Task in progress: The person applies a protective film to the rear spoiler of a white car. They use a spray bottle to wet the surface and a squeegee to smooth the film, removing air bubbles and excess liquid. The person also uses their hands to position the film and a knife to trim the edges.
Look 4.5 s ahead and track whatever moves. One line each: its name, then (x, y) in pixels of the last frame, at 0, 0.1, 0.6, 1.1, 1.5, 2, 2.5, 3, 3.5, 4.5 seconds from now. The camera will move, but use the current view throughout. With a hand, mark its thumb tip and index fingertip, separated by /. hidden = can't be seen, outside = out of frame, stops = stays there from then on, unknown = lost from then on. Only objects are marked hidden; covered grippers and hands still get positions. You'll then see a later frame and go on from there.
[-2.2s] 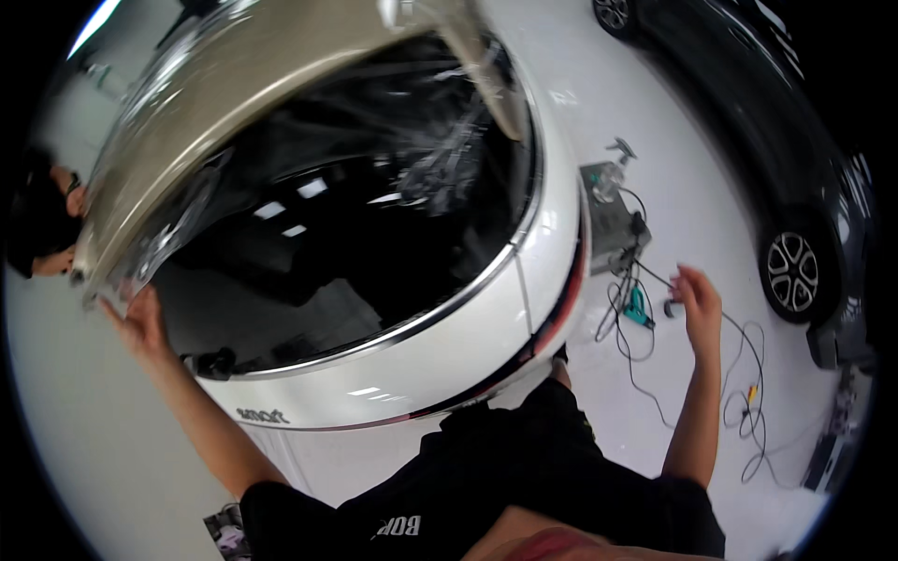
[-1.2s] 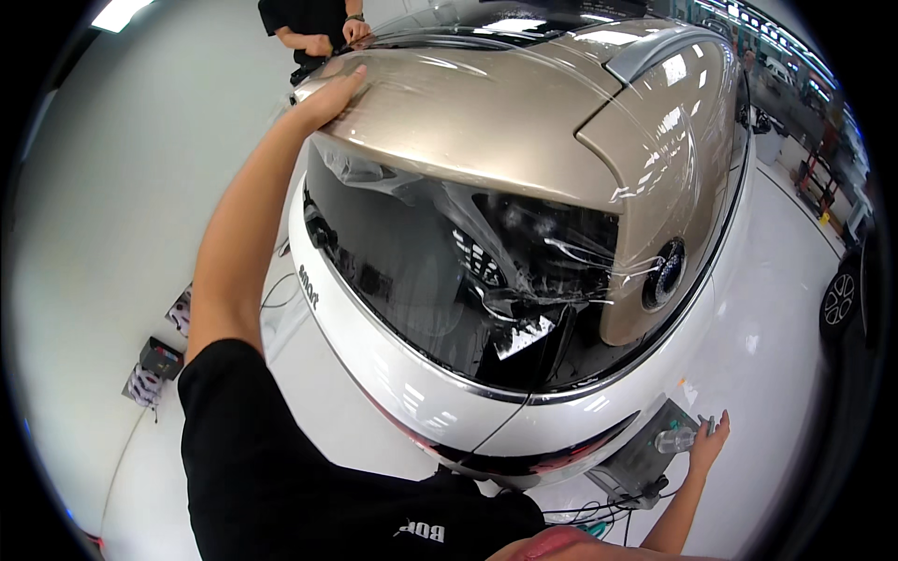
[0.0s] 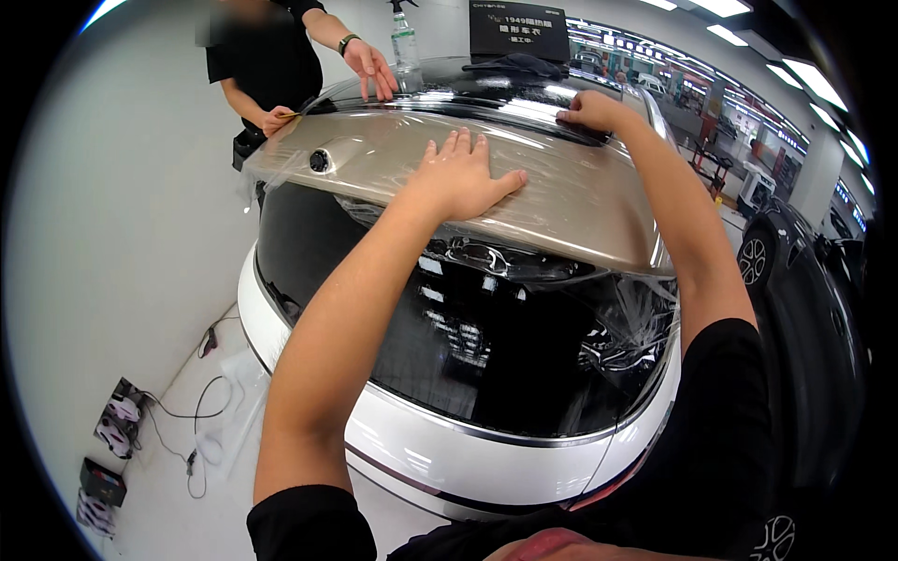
clear protective film sheet: (470, 182) (465, 185) (462, 183) (459, 194) (459, 189) (456, 195) (458, 164) (449, 202) (447, 226) (434, 201)
right hand: (556, 117)/(578, 117) (554, 118)/(576, 116) (521, 94)/(552, 108) (526, 93)/(563, 102) (530, 79)/(560, 90) (520, 86)/(549, 94) (444, 84)/(478, 93) (441, 95)/(464, 98) (434, 87)/(458, 93) (444, 101)/(458, 72)

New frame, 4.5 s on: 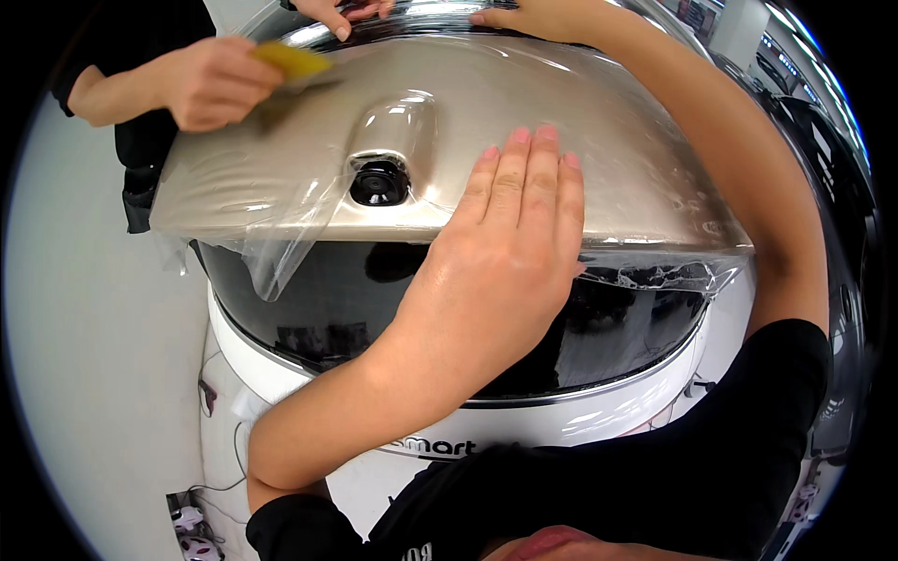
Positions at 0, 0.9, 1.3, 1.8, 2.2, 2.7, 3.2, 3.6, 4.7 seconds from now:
green squeegee: hidden hidden hidden (792, 405) (501, 123) (534, 124) (485, 104) (560, 27) (477, 16)
clear protective film sheet: (449, 147) (518, 107) (481, 151) (422, 148) (417, 161) (427, 165) (421, 156) (422, 152) (403, 146)
left hand: (568, 259)/(562, 171) (445, 211)/(436, 181) (470, 208)/(481, 218) (507, 240)/(535, 224) (518, 281)/(539, 258) (525, 285)/(542, 263) (531, 287)/(550, 268) (527, 277)/(544, 254) (508, 254)/(528, 242)
right hand: (491, 13)/outside (542, 484)/(545, 480) (549, 483)/(551, 484) (819, 360)/(818, 335) (449, 88)/(507, 89) (508, 87)/(568, 113) (506, 113)/(486, 84) (552, 18)/(544, 0) (481, 21)/(484, 6)

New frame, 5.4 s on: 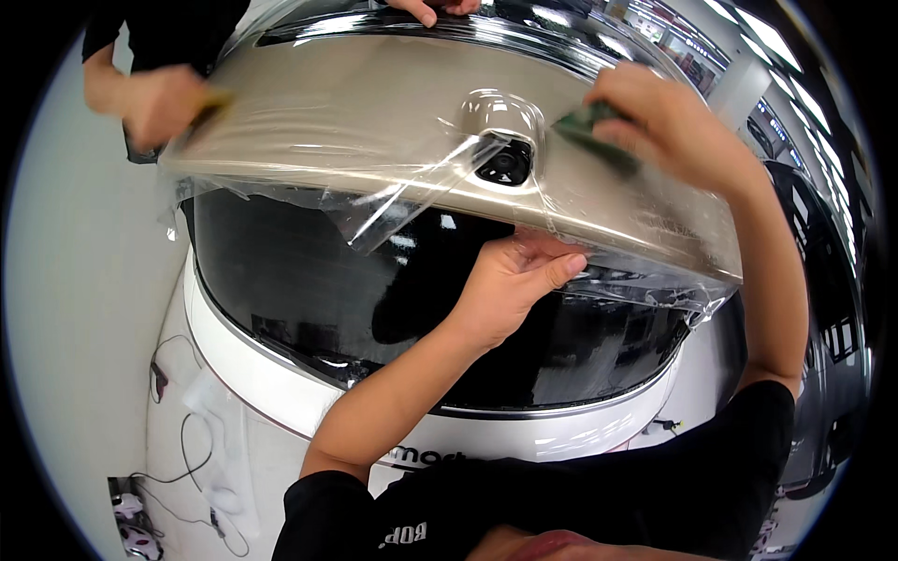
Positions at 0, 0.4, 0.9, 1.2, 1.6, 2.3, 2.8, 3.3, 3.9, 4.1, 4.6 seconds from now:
green squeegee: (595, 132) (566, 83) (692, 163) (646, 160) (721, 172) (774, 202) (749, 181) (727, 164) (744, 215) (732, 182) (736, 197)
clear protective film sheet: (491, 140) (526, 146) (563, 147) (578, 158) (636, 176) (702, 219) (687, 215) (682, 226) (642, 216) (630, 212) (619, 216)
left hand: (578, 261)/(583, 250) (554, 261)/(559, 251) (540, 236)/(549, 226) (529, 256)/(545, 228) (640, 281)/(646, 256) (665, 277)/(668, 292) (658, 268)/(655, 295) (674, 305)/(657, 280) (614, 334)/(630, 276) (608, 362)/(627, 297) (598, 369)/(598, 290)
right hand: (596, 106)/(592, 82) (536, 37)/(560, 58) (675, 119)/(684, 136) (636, 115)/(653, 132) (721, 134)/(716, 139) (783, 179)/(769, 177) (747, 163)/(748, 162) (733, 169)/(731, 156) (743, 219)/(739, 203) (736, 195)/(731, 179) (733, 156)/(731, 142)

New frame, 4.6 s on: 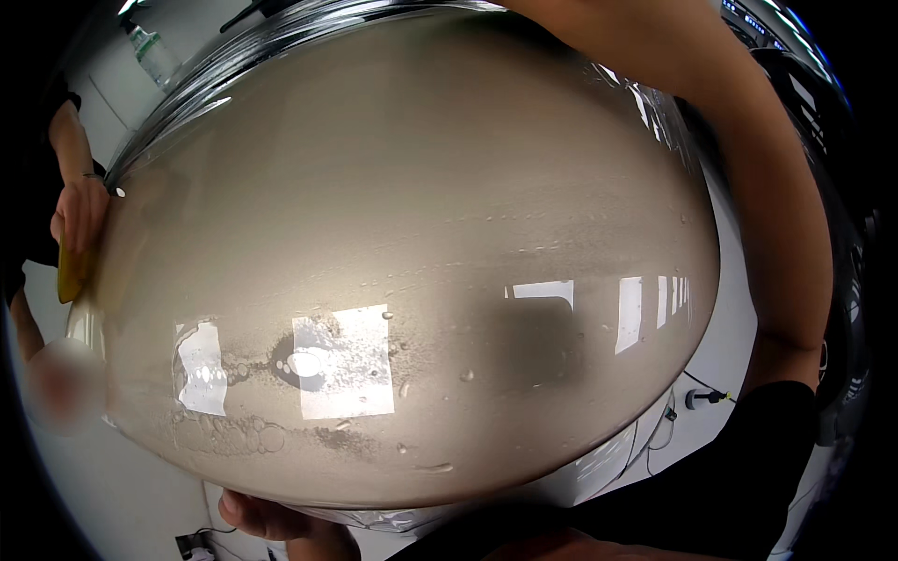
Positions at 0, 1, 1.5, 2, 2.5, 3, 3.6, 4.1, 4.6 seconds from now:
green squeegee: (523, 74) (653, 138) (477, 149) (196, 173) (210, 60) (145, 227) (152, 120) (186, 13) outside
clear protective film sheet: (365, 252) (257, 278) (209, 270) (226, 270) (225, 259) (188, 279) (159, 286) (86, 361) (101, 364)
left hand: (214, 519)/(232, 428) (203, 79)/(200, 73) (248, 41)/(206, 55) (266, 27)/(239, 32) (222, 62)/(230, 54) (178, 85)/(176, 81) (130, 85)/(140, 73) (123, 219)/(142, 187) (132, 159)/(172, 126)
right hand: outside (674, 155)/(639, 122) (551, 140)/(415, 97) (209, 170)/(178, 161) (213, 68)/(215, 52) (147, 198)/(119, 200) (157, 123)/(152, 117) (170, 30)/(168, 23) outside

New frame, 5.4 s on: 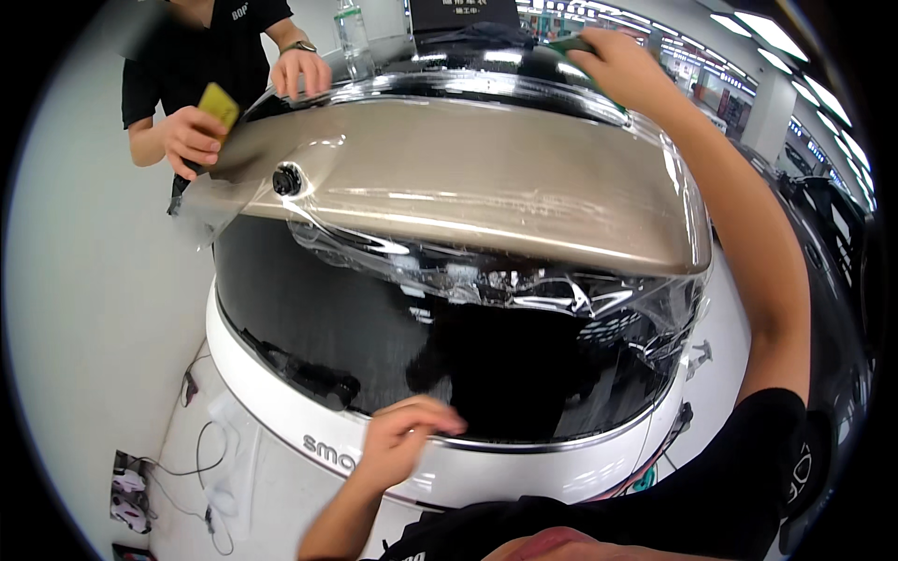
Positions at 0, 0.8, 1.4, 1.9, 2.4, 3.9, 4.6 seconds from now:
green squeegee: (582, 59) (684, 221) (729, 229) (398, 130) (560, 196) (356, 189) (469, 117)
clear protective film sheet: (449, 175) (478, 194) (502, 193) (402, 191) (442, 182) (354, 198) (446, 177)
left hand: (431, 430)/(445, 433) (576, 281)/(579, 265) (597, 286)/(575, 281) (443, 245)/(447, 238) (415, 257)/(426, 252) (339, 235)/(351, 231) (390, 264)/(414, 229)
right hand: (568, 59)/(576, 55) (692, 214)/(665, 195) (728, 245)/(714, 215) (404, 136)/(383, 119) (575, 201)/(536, 185) (363, 135)/(389, 133) (445, 120)/(446, 110)

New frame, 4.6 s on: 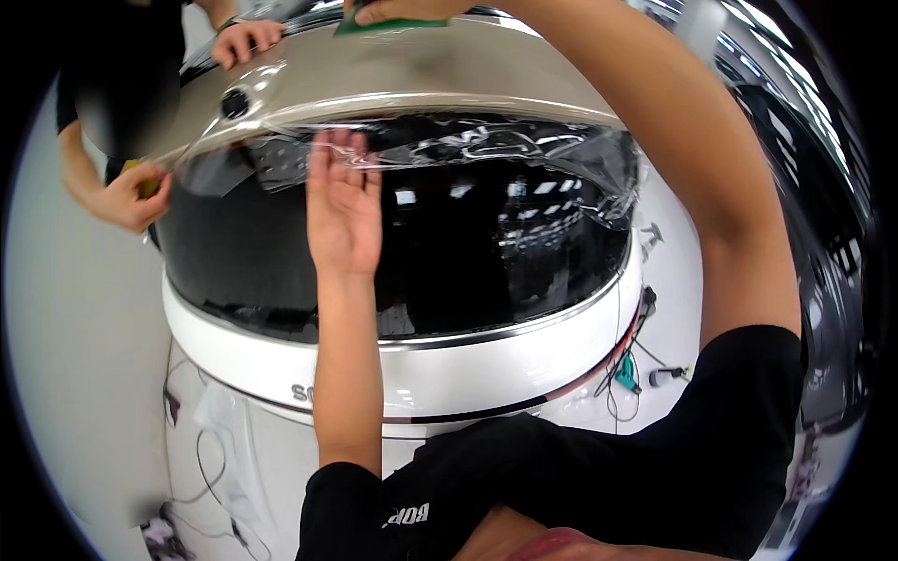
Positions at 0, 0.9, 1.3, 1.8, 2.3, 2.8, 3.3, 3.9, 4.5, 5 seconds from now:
green squeegee: (386, 22) (602, 96) (590, 52) (634, 73) (625, 95) (576, 73) (625, 116) (668, 239) hidden hidden
clear protective film sheet: (372, 77) (525, 84) stops
left hand: (334, 161)/(349, 130) (508, 187)/(493, 170) (491, 206)/(491, 201) (492, 213)/(489, 211) (495, 242)/(494, 239) (482, 294)/(484, 292) (494, 295)/(495, 293) (488, 300)/(487, 298) (582, 320)/(582, 318) (626, 338)/(626, 336)
right hand: (365, 27)/(364, 21) (595, 98)/(582, 91) (590, 28)/(591, 36) (611, 52)/(598, 57) (629, 70)/(622, 80) (586, 81)/(582, 81) (622, 95)/(616, 94) (666, 221)/(666, 217) (629, 422)/(628, 421) (646, 247)/(662, 238)

